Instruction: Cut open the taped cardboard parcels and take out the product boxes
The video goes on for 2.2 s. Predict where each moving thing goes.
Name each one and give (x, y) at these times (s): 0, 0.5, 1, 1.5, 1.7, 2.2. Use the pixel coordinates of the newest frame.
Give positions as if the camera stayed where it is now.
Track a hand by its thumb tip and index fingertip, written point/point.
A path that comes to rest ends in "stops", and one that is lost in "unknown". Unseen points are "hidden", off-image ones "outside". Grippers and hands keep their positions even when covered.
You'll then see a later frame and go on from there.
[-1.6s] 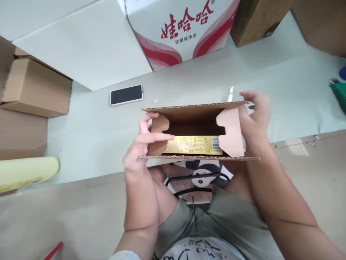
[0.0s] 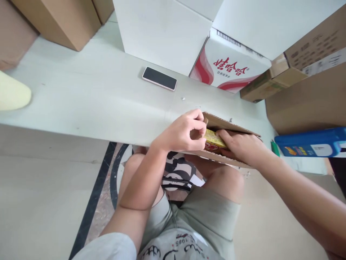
open brown cardboard parcel: (224, 142) (220, 135) (219, 118) (217, 110) stops
yellow cream puff snack box: (216, 142) (253, 117) (322, 101) (278, 109) (295, 43) (237, 43)
left hand: (202, 139)/(197, 140) (198, 118)/(196, 125) (217, 103)/(209, 112) (281, 89)/(258, 73) outside/(274, 27) (232, 25)/(220, 47)
right hand: (223, 147)/(220, 139) (266, 136)/(287, 120) (324, 133)/(334, 125) (312, 107)/(306, 100) (319, 53)/(296, 61) (247, 44)/(243, 46)

